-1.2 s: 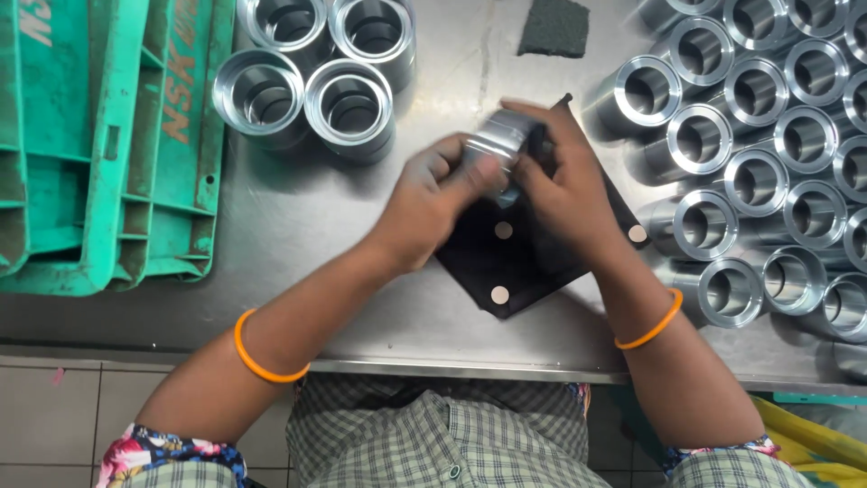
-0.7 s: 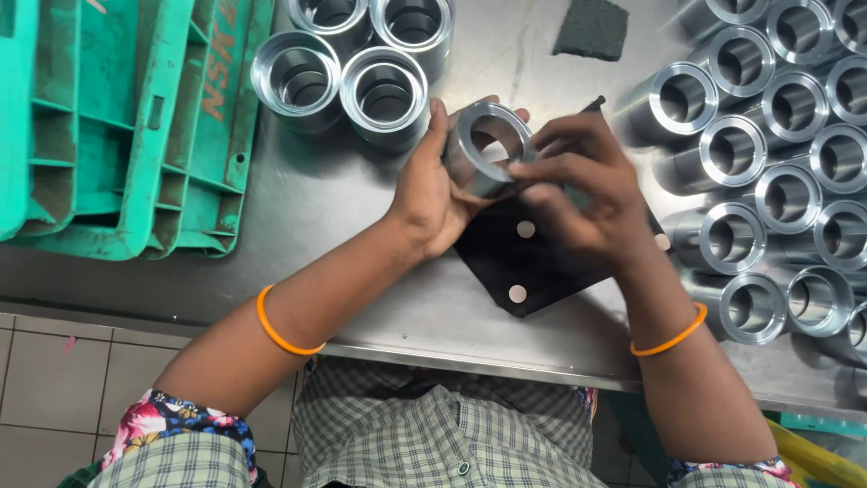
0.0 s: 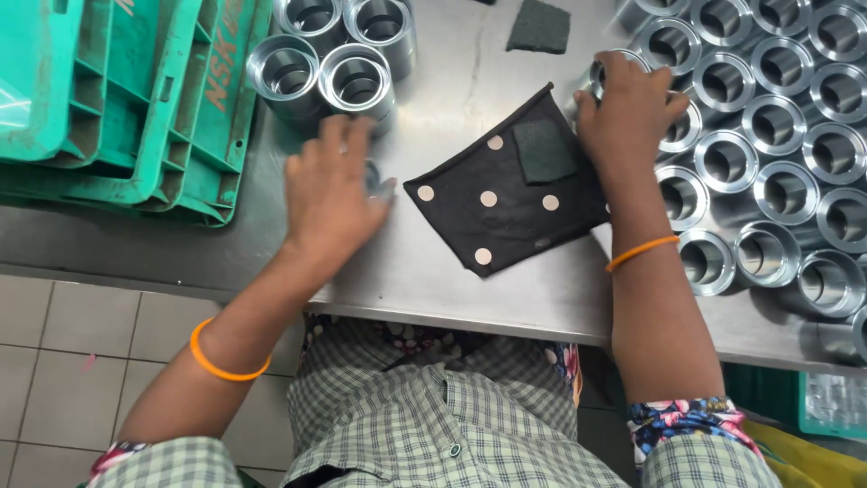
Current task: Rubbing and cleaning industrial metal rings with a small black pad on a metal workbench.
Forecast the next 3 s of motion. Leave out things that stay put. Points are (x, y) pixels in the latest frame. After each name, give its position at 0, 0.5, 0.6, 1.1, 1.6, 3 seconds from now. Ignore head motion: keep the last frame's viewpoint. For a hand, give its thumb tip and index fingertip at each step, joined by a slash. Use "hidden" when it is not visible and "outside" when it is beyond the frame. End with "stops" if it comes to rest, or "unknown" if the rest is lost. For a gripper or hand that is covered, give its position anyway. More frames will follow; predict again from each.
shiny steel ring: (352, 176) (286, 189) stops
shiny steel ring: (614, 81) (508, 138) (490, 165) (484, 164) (477, 156) (424, 198)
left hand: (398, 195)/(371, 126) (451, 132)/(431, 110) (478, 137)/(466, 140) (481, 209)/(488, 184) (483, 221)/(473, 172) (420, 166)/(428, 118)
right hand: (580, 93)/(597, 61) (522, 143)/(515, 95) (520, 152)/(502, 117) (502, 156)/(486, 112) (481, 173)/(464, 133) (500, 201)/(450, 223)

